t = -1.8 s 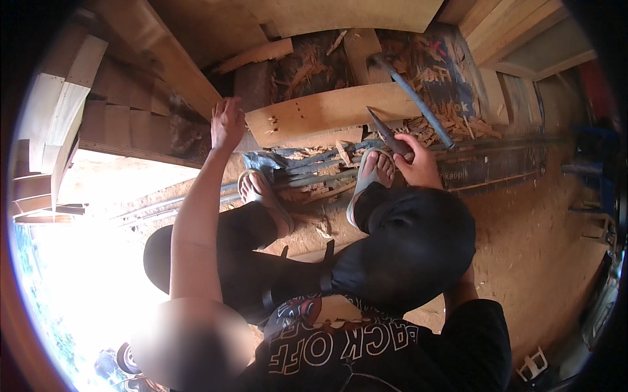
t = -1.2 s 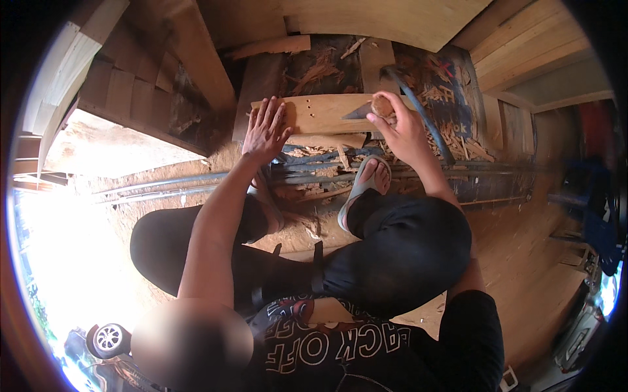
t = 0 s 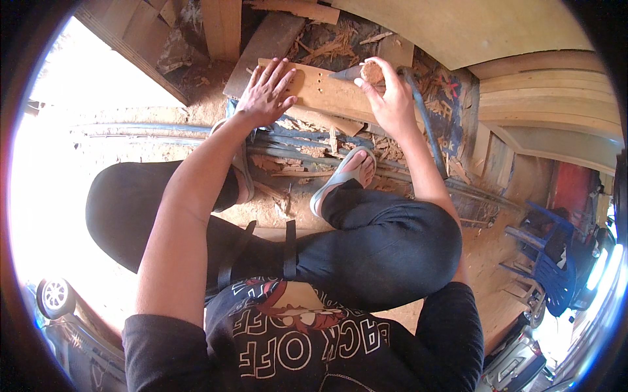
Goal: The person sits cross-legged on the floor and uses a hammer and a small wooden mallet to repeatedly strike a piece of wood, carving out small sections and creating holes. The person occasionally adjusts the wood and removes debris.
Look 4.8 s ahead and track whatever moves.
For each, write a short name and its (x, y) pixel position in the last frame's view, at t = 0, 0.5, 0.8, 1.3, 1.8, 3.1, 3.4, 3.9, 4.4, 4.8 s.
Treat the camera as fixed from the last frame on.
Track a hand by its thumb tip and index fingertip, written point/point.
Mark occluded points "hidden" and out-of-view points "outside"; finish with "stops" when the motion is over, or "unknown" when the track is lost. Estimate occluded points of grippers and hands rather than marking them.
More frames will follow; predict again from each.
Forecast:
wooden-handled chisel: (357, 73) (355, 74) (355, 74) (359, 78) (360, 79) (357, 78) (351, 78) (352, 93) (356, 95) (366, 85)
right hand: (358, 82)/(369, 63) (355, 81)/(367, 62) (356, 81)/(368, 62) (360, 84)/(372, 65) (361, 85)/(373, 67) (358, 85)/(366, 67) (347, 81)/(357, 66) (335, 87)/(337, 81) (334, 86)/(337, 82) (335, 76)/(331, 76)

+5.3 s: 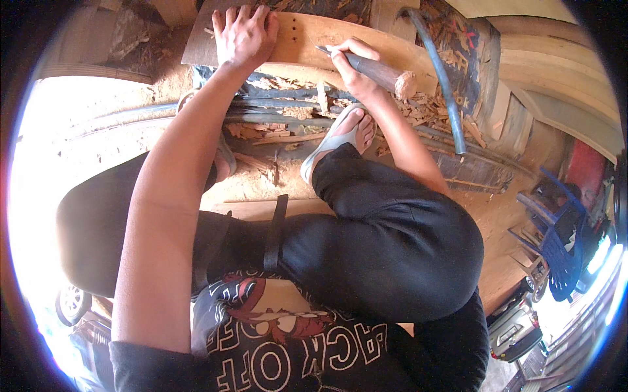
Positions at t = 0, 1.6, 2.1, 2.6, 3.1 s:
wooden-handled chisel: (369, 68) (363, 72) (358, 75) (366, 67) (365, 62)
left hand: (272, 16)/(264, 9) (244, 13)/(237, 16) stops
right hand: (333, 51)/(331, 52) (332, 52)/(329, 43) (335, 50)/(333, 41) (335, 51)/(332, 45) (332, 39)/(332, 36)

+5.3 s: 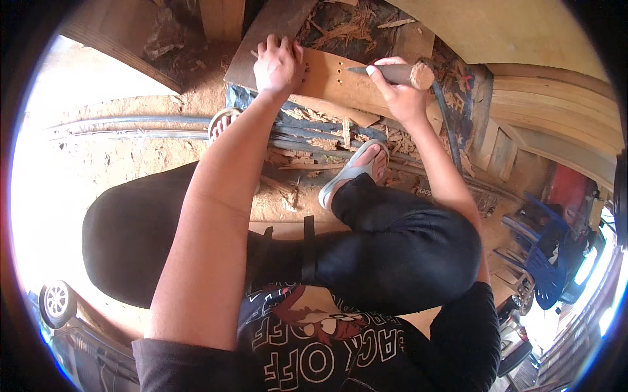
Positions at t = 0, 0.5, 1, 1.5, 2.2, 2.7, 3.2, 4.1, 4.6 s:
wooden-handled chisel: (392, 73) (384, 74) (373, 104) (371, 107) (385, 82) (383, 82) (382, 73) (384, 69) (382, 66)
right hand: (370, 69)/(376, 70) (364, 71)/(369, 65) (357, 97)/(363, 85) (355, 103)/(361, 91) (366, 74)/(370, 72) (363, 76)/(367, 75) (361, 72)/(366, 72) (362, 70)/(366, 69) (358, 67)/(364, 65)

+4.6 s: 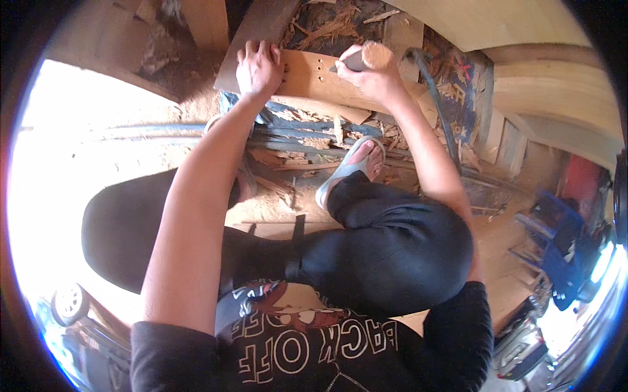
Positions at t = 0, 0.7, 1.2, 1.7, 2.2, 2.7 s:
wooden-handled chisel: (360, 61) (335, 30) (352, 37) (352, 34) (358, 36) (363, 41)
claw hammer with blue handle: (439, 106) (439, 106) (442, 106) (419, 115) (454, 89) (522, 75)
left hand: (274, 46)/(265, 43) (368, 44)/(358, 44) (376, 50)/(365, 51) (375, 47)/(367, 46) (376, 48)/(367, 47) (380, 51)/(371, 52)
right hand: (336, 65)/(343, 62) (388, 80)/(412, 61) (434, 122)/(433, 122) (410, 160)/(411, 162) (441, 160)/(443, 164) (489, 171)/(484, 174)

